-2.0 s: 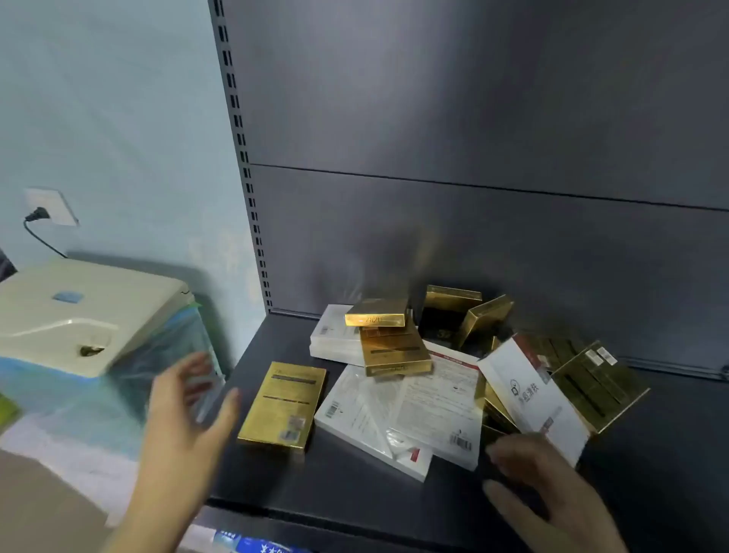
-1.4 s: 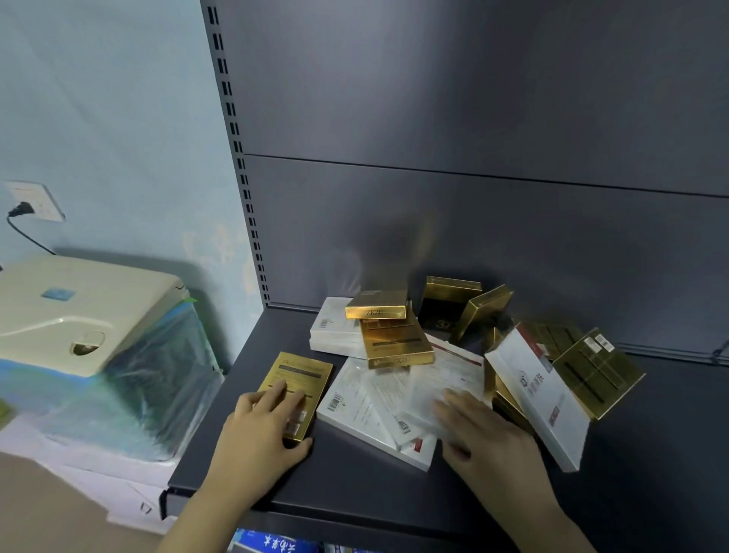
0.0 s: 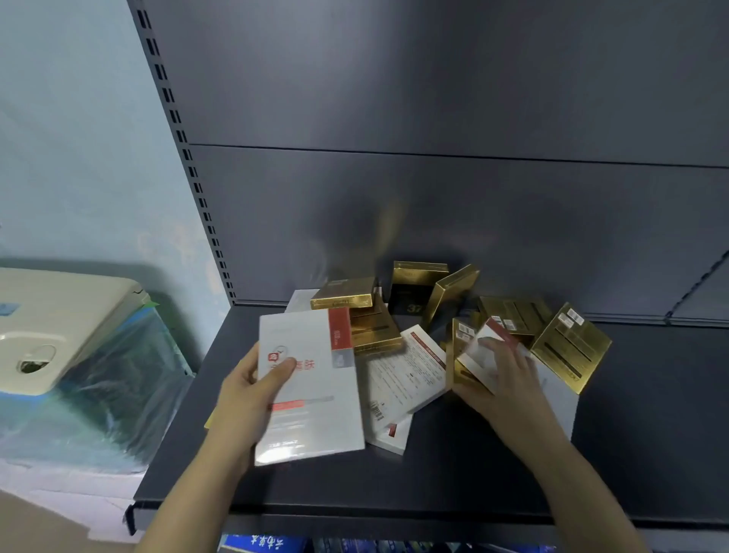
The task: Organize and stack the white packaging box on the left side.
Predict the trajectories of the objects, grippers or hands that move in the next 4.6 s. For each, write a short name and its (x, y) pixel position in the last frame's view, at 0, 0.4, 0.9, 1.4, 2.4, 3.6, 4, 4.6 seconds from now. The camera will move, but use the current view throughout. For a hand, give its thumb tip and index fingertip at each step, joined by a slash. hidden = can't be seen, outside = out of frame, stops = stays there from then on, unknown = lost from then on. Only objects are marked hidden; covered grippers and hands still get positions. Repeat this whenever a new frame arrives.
white box with red corner: (310, 385) (329, 387) (333, 430) (263, 392) (166, 469) (267, 461) stops
white box with red corner: (518, 379) (510, 350) (372, 355) (321, 374) (189, 395) (269, 444) stops
white box with red corner: (302, 301) (302, 301) (302, 301) (302, 301) (302, 301) (359, 313) (384, 314) (274, 353)
gold and black 377 box: (212, 420) (212, 420) (212, 420) (212, 420) (272, 388) (366, 401) stops
gold and black 377 box: (344, 293) (344, 293) (344, 293) (344, 293) (344, 293) (391, 292) (476, 307) (447, 331)
gold and black 377 box: (375, 327) (375, 327) (375, 327) (375, 327) (375, 327) (391, 313) (429, 327) (504, 355)
left hand: (292, 362)/(290, 343) (301, 357)/(266, 311) (351, 362)/(343, 331) (296, 349)/(242, 310) (175, 375)/(186, 377) (367, 346)/(360, 303) (383, 333)/(381, 309) (246, 355)/(254, 350)
right hand: (450, 388)/(472, 344) (519, 389)/(511, 328) (328, 399)/(327, 323) (347, 366)/(351, 351) (267, 393)/(265, 371) (406, 346)/(395, 294) (494, 352)/(481, 317) (419, 367)/(422, 347)

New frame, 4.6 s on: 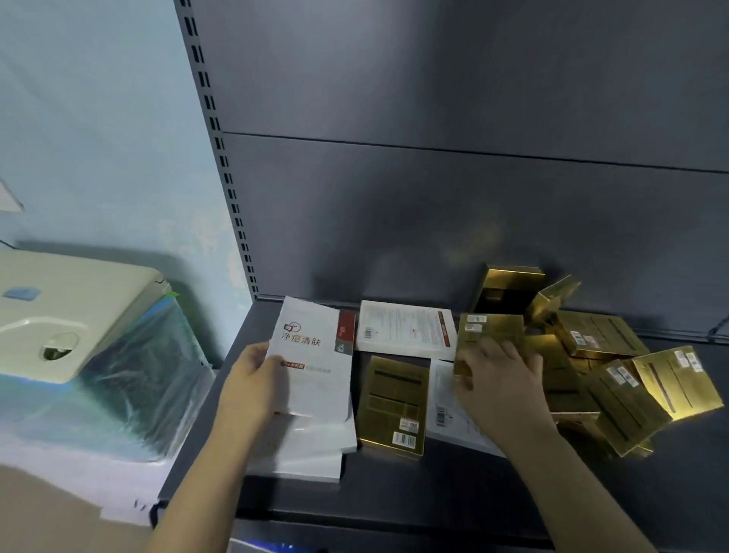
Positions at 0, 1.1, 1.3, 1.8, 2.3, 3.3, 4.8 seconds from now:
white box with red corner: (312, 358) (312, 434) stops
white box with red corner: (407, 330) (398, 353) (363, 344) (309, 374) (327, 377) (293, 378) (293, 378)
white box with red corner: (456, 413) (456, 413) (456, 413) (458, 413) (475, 405) (491, 394) (336, 373)
gold and black 377 box: (490, 342) (442, 339) (434, 339) stops
left hand: (275, 354)/(283, 350) (369, 303)/(357, 265) (321, 304)/(316, 325) (267, 381)/(251, 370) (360, 363)/(355, 327) (443, 364)/(447, 360) (303, 367)/(304, 347)
right hand: (454, 376)/(457, 355) (373, 291)/(354, 280) (408, 271)/(398, 262) (432, 457)/(426, 370) (439, 428)/(431, 381) (527, 342)/(517, 348) (445, 375)/(448, 350)

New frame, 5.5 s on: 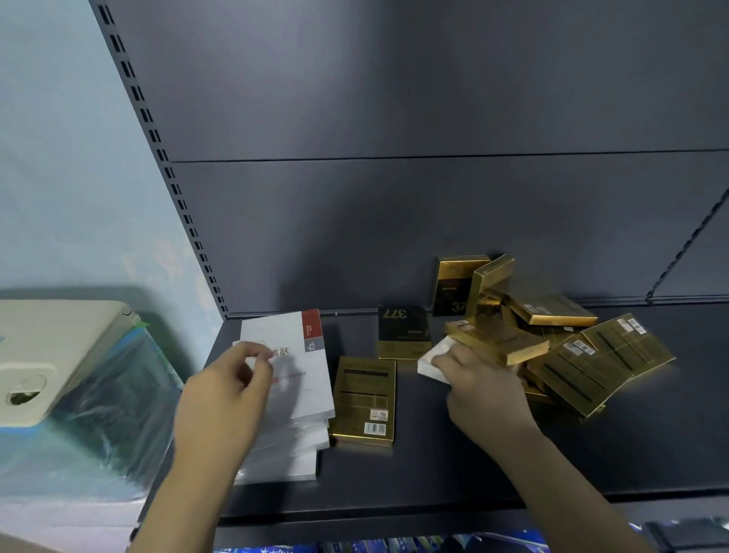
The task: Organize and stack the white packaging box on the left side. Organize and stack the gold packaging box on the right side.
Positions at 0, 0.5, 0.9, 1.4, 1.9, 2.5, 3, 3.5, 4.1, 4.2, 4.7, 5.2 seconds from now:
white box with red corner: (447, 360) (449, 363) (461, 350) (285, 349) (287, 355) stops
gold and black 377 box: (364, 400) (364, 400) (364, 400) (364, 400) (361, 396) (378, 388) (503, 378) (458, 381) (473, 396) (469, 396) (474, 403) (538, 425)
gold and black 377 box: (497, 337) (497, 337) (497, 337) (497, 337) (497, 337) (497, 337) (497, 337) (497, 337) (486, 327) (506, 336) (480, 361) (473, 413)
left hand: (259, 357)/(275, 361) (437, 407)/(448, 418) (437, 368)/(406, 336) (247, 347)/(254, 328) (259, 361)/(250, 338) (237, 344)/(236, 315) (465, 405)/(479, 401) (421, 406)/(415, 383) (446, 419)/(437, 387) (441, 412)/(436, 387) (437, 403)/(441, 379) (445, 401)/(447, 382)
right hand: (448, 382)/(429, 352) (473, 336)/(492, 314) (459, 386)/(485, 342) (442, 410)/(431, 403) (363, 435)/(360, 410) (371, 434)/(374, 391) (496, 383)/(475, 372) (544, 403)/(537, 401) (504, 341)/(499, 332) (524, 320)/(523, 332) (522, 357)/(518, 346) (472, 361)/(463, 328)

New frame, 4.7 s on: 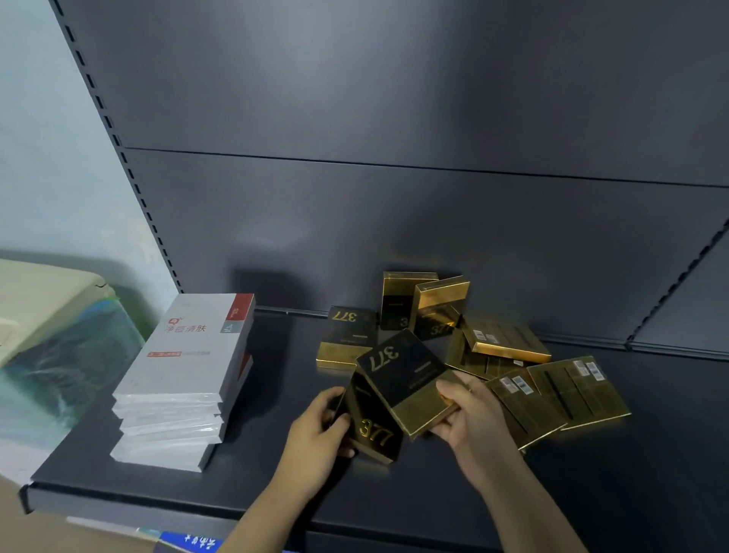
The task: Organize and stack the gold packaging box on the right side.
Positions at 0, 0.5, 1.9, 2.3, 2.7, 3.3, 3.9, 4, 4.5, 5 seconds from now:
gold and black 377 box: (370, 424) (412, 451) stops
gold and black 377 box: (408, 382) (394, 435) (403, 447) stops
gold and black 377 box: (403, 298) (403, 298) (353, 296) (309, 348) (311, 473) stops
gold and black 377 box: (440, 306) (440, 306) (369, 328) (329, 383) (323, 423) (348, 433) stops
gold and black 377 box: (524, 408) (524, 408) (524, 408) (524, 408) (524, 408) (497, 384) (393, 352) (384, 355) (401, 397) (324, 399)
left hand: (343, 417)/(352, 393) (349, 417)/(354, 397) (339, 352)/(338, 332) (290, 387)/(296, 386) (278, 435)/(268, 437) (417, 372)/(427, 374) (375, 334)/(377, 311) (367, 338)/(370, 312) (371, 366)/(378, 350) (299, 377)/(304, 365)
right hand: (437, 385)/(439, 372) (388, 380)/(391, 345) (367, 314)/(374, 288) (396, 312)/(397, 296) (442, 357)/(435, 350) (480, 431)/(489, 338) (461, 382)/(457, 366) (473, 368)/(471, 355) (419, 371)/(417, 360) (397, 409)/(414, 389)

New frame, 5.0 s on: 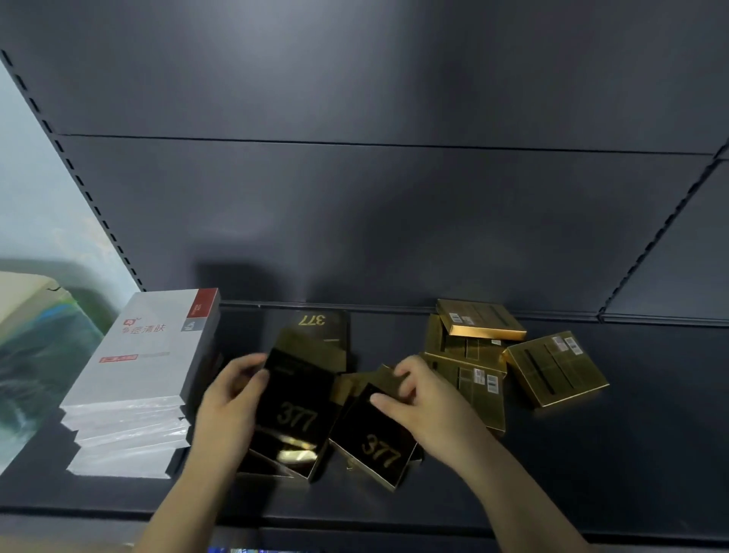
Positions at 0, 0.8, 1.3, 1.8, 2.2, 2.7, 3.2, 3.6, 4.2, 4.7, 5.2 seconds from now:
gold and black 377 box: (321, 327) (321, 327) (321, 327) (321, 327) (321, 327) (319, 329) (385, 331) (387, 333) (378, 319) (357, 294) (281, 310)
gold and black 377 box: (382, 430) (375, 459) stops
gold and black 377 box: (294, 393) (288, 418) stops
gold and black 377 box: (480, 318) (464, 313) (401, 306) (395, 382) (382, 378) (372, 406) stops
gold and black 377 box: (473, 393) (473, 393) (473, 393) (473, 393) (473, 393) (451, 384) (458, 379) (458, 375) (450, 351) (446, 313) (393, 315)
left hand: (267, 372)/(272, 359) (258, 410)/(269, 368) (321, 355)/(318, 315) (356, 378)/(364, 347) (341, 377)/(346, 378) (319, 321)/(294, 309) (379, 335)/(364, 301) (385, 352)/(372, 318) (389, 308)/(380, 288) (351, 280)/(349, 280) (266, 317)/(269, 300)
right hand: (371, 397)/(389, 375) (480, 337)/(472, 309) (426, 285)/(420, 272) (404, 348)/(400, 321) (391, 368)/(404, 346) (438, 385)/(462, 364) (471, 391)/(495, 364) (486, 351)/(484, 331) (471, 335)/(474, 338) (472, 295)/(470, 295) (425, 282)/(419, 284)

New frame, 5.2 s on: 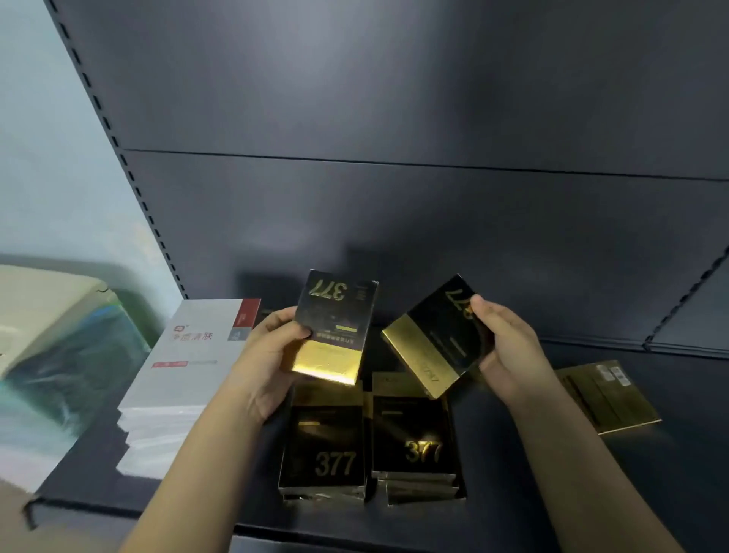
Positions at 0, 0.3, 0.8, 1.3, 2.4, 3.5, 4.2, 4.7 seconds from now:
gold and black 377 box: (331, 326) (333, 333) (327, 337) (323, 417) (335, 483) stops
gold and black 377 box: (609, 396) (609, 396) (609, 396) (609, 396) (609, 396) (587, 408) (417, 358) (448, 339)
gold and black 377 box: (439, 335) (436, 360) (438, 338) (428, 387) (420, 427) stops
gold and black 377 box: (516, 359) (516, 359) (516, 359) (516, 359) (491, 318) (354, 411) (362, 457) (362, 457)
left hand: (312, 331)/(315, 314) (307, 331)/(312, 307) (294, 306)/(303, 310) (361, 356)/(343, 358) (369, 358)/(368, 321) (346, 355)/(333, 340) (373, 335)/(352, 302) (370, 376)/(357, 348)
right hand: (471, 304)/(463, 304) (453, 309)/(449, 318) (478, 346)/(453, 334) (468, 371)/(470, 380) (473, 312)/(459, 311) (594, 455)/(561, 365) (443, 439)/(464, 344) (484, 342)/(478, 334)

